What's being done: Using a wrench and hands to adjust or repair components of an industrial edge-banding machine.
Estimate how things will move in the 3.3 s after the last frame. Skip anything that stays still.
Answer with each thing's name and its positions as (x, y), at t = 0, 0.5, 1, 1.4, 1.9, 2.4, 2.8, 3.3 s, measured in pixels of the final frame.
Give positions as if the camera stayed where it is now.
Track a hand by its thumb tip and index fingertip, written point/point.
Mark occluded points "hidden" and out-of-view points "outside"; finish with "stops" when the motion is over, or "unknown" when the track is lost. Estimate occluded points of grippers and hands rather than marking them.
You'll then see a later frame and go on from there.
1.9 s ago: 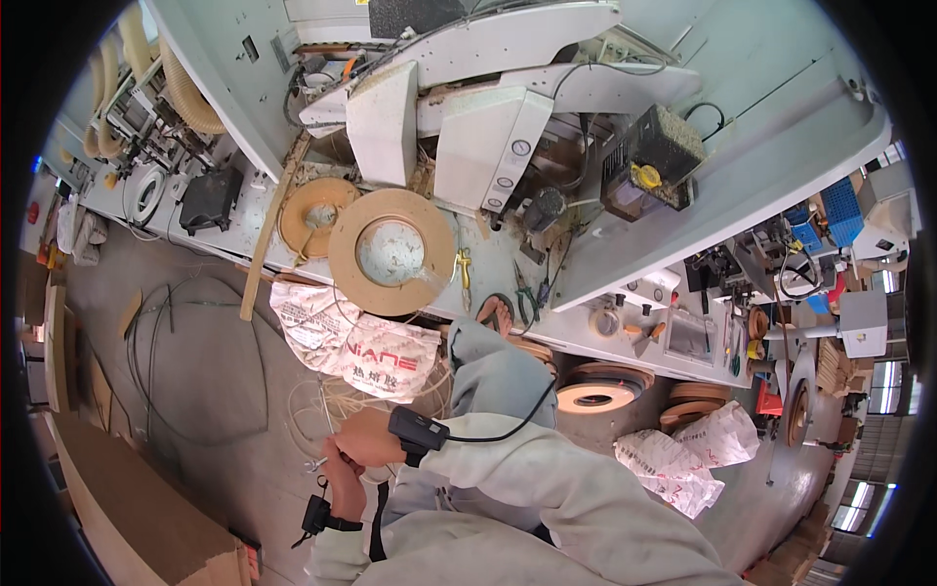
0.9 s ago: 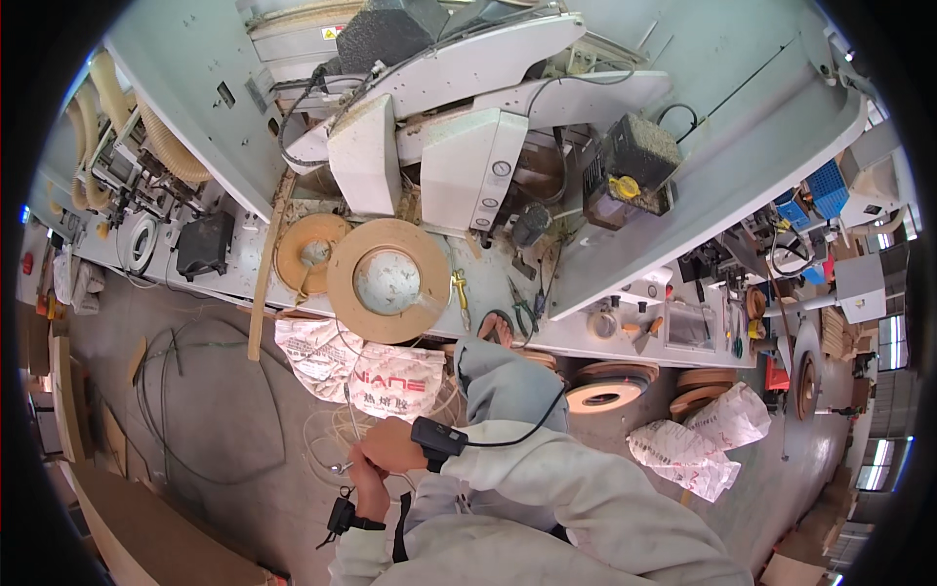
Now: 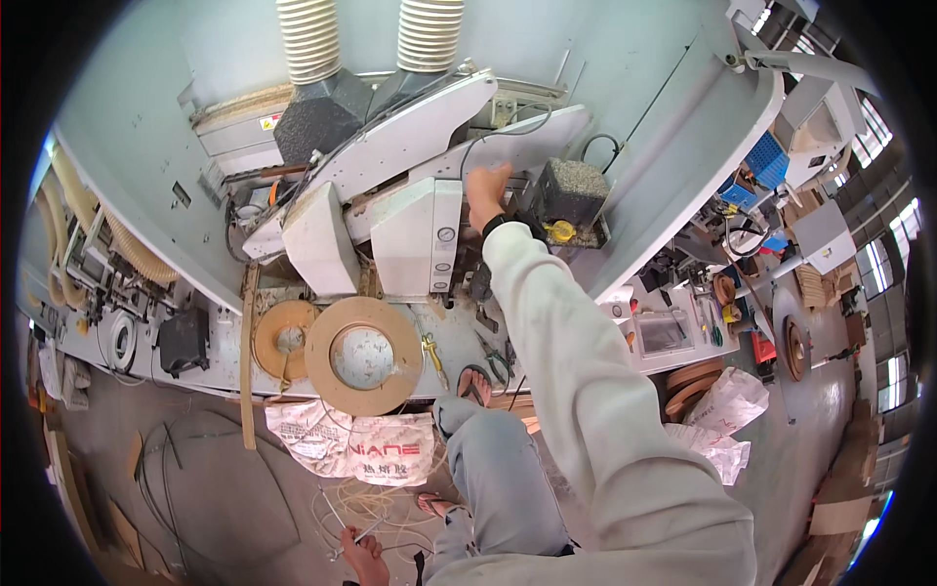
silver T-handle socket wrench: (348, 536) (354, 533) (361, 529) (364, 526) (360, 519) (361, 513) hidden hidden
left hand: (346, 528)/(354, 530) (345, 522)/(353, 524) (349, 520)/(358, 522) (355, 515)/(363, 518) (349, 512)/(356, 515) (352, 504)/(360, 506) (351, 497)/(360, 499) (348, 479)/(355, 488)
right hand: (477, 172)/(500, 163) (475, 168)/(502, 152) (474, 171)/(500, 151) (472, 168)/(498, 152) (466, 172)/(497, 154) (461, 164)/(494, 154) (446, 164)/(490, 152) (445, 166)/(493, 152)

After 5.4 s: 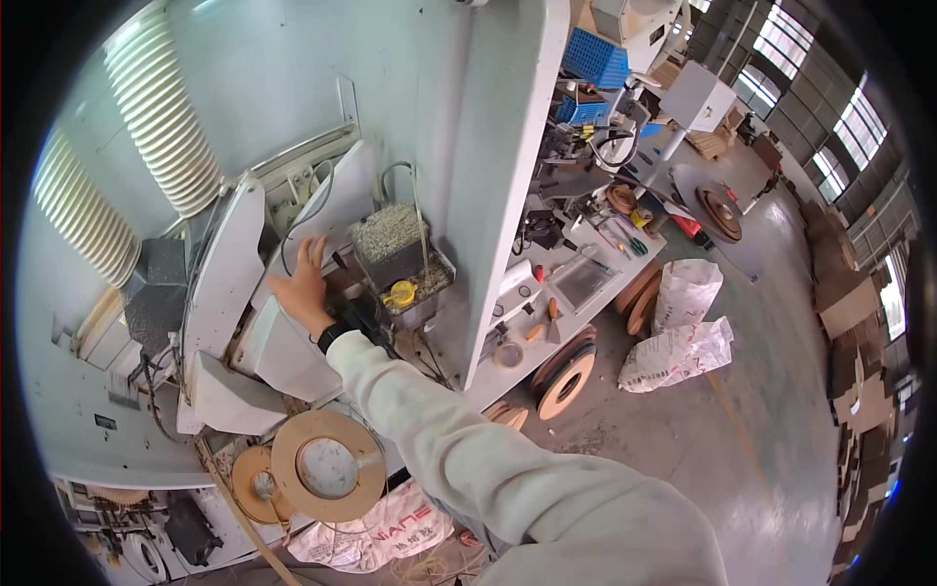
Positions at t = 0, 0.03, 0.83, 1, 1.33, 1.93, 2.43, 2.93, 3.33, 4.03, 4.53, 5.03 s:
silver T-handle socket wrench: hidden hidden hidden hidden hidden hidden (349, 560) outside (426, 569) (418, 542) (416, 548) (408, 541)
left hand: (415, 582)/outside (413, 581)/outside (408, 581)/outside (408, 585)/outside (392, 583)/(415, 585) (307, 581)/(331, 577) (326, 551)/(342, 561) outside (430, 577)/outside (425, 554)/(433, 562) (424, 560)/(431, 567) (418, 560)/(400, 561)
right hand: (272, 276)/(315, 233) (272, 275)/(315, 233) (272, 273)/(314, 233) (275, 271)/(317, 230) (271, 272)/(313, 232) (269, 309)/(277, 301) (383, 558)/(372, 541) (279, 311)/(291, 279) (289, 291)/(301, 257) (272, 291)/(297, 232) (280, 291)/(303, 229) (278, 298)/(300, 233)

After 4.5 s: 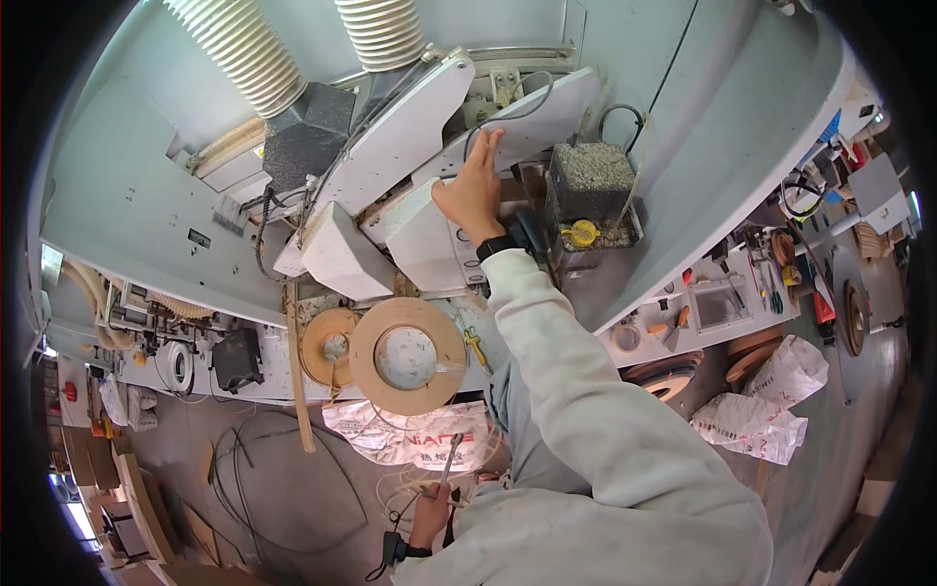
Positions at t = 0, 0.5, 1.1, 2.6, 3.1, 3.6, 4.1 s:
left hand: (446, 486)/(447, 495) (440, 483)/(422, 475) (439, 482)/(421, 477) (450, 485)/(448, 496) stops

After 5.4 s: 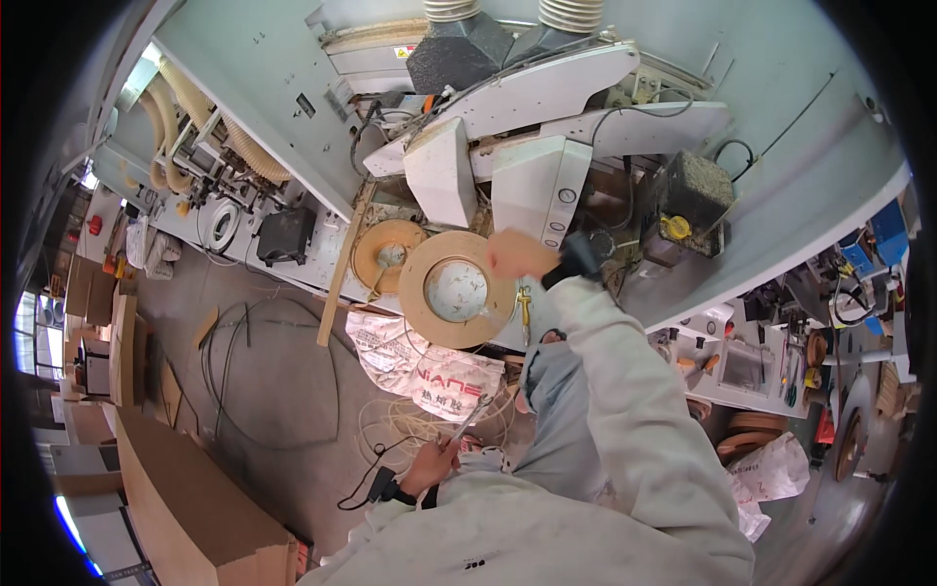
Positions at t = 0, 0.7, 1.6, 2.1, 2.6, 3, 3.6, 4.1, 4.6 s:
silver T-handle socket wrench: (457, 434) (439, 448) (386, 487) (401, 491) (405, 489) (406, 490) (406, 485) (418, 480) (409, 467)
left hand: (456, 442)/(453, 453) (436, 465)/(439, 479) (392, 489)/(394, 504) (404, 501)/(405, 514) (407, 500)/(408, 515) (409, 500)/(410, 515) (408, 496)/(410, 513) (415, 490)/(416, 506) (413, 473)/(416, 486)
right hand: (498, 268)/(496, 259) (459, 382)/(457, 378) (586, 194)/(583, 207) (588, 177)/(581, 193) (589, 179)/(586, 188) (589, 183)/(585, 184) (591, 179)/(586, 184) (595, 195)/(592, 200) (469, 290)/(469, 290)

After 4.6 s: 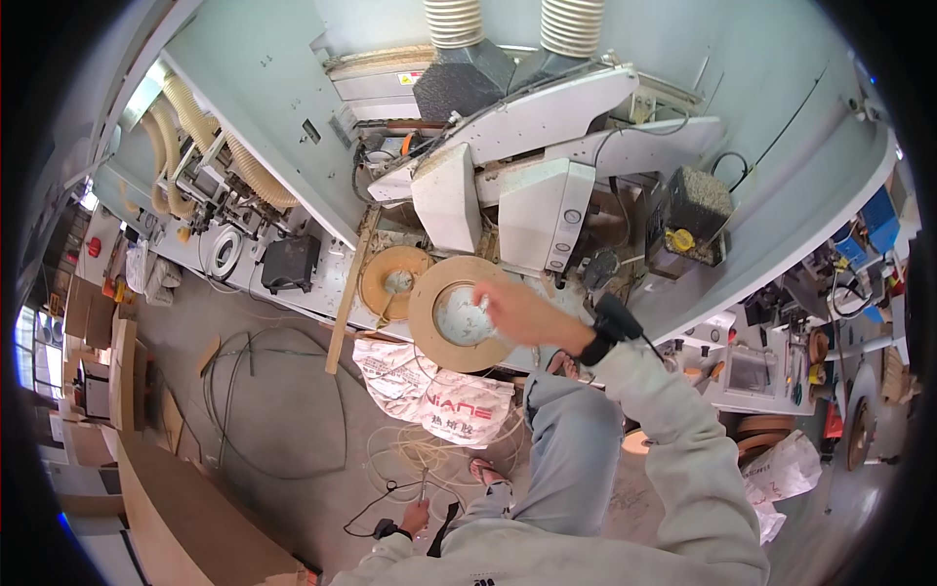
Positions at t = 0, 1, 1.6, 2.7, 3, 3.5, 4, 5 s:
right hand: (486, 311)/(485, 311) (469, 419)/(466, 409) (465, 420)/(453, 410) stops

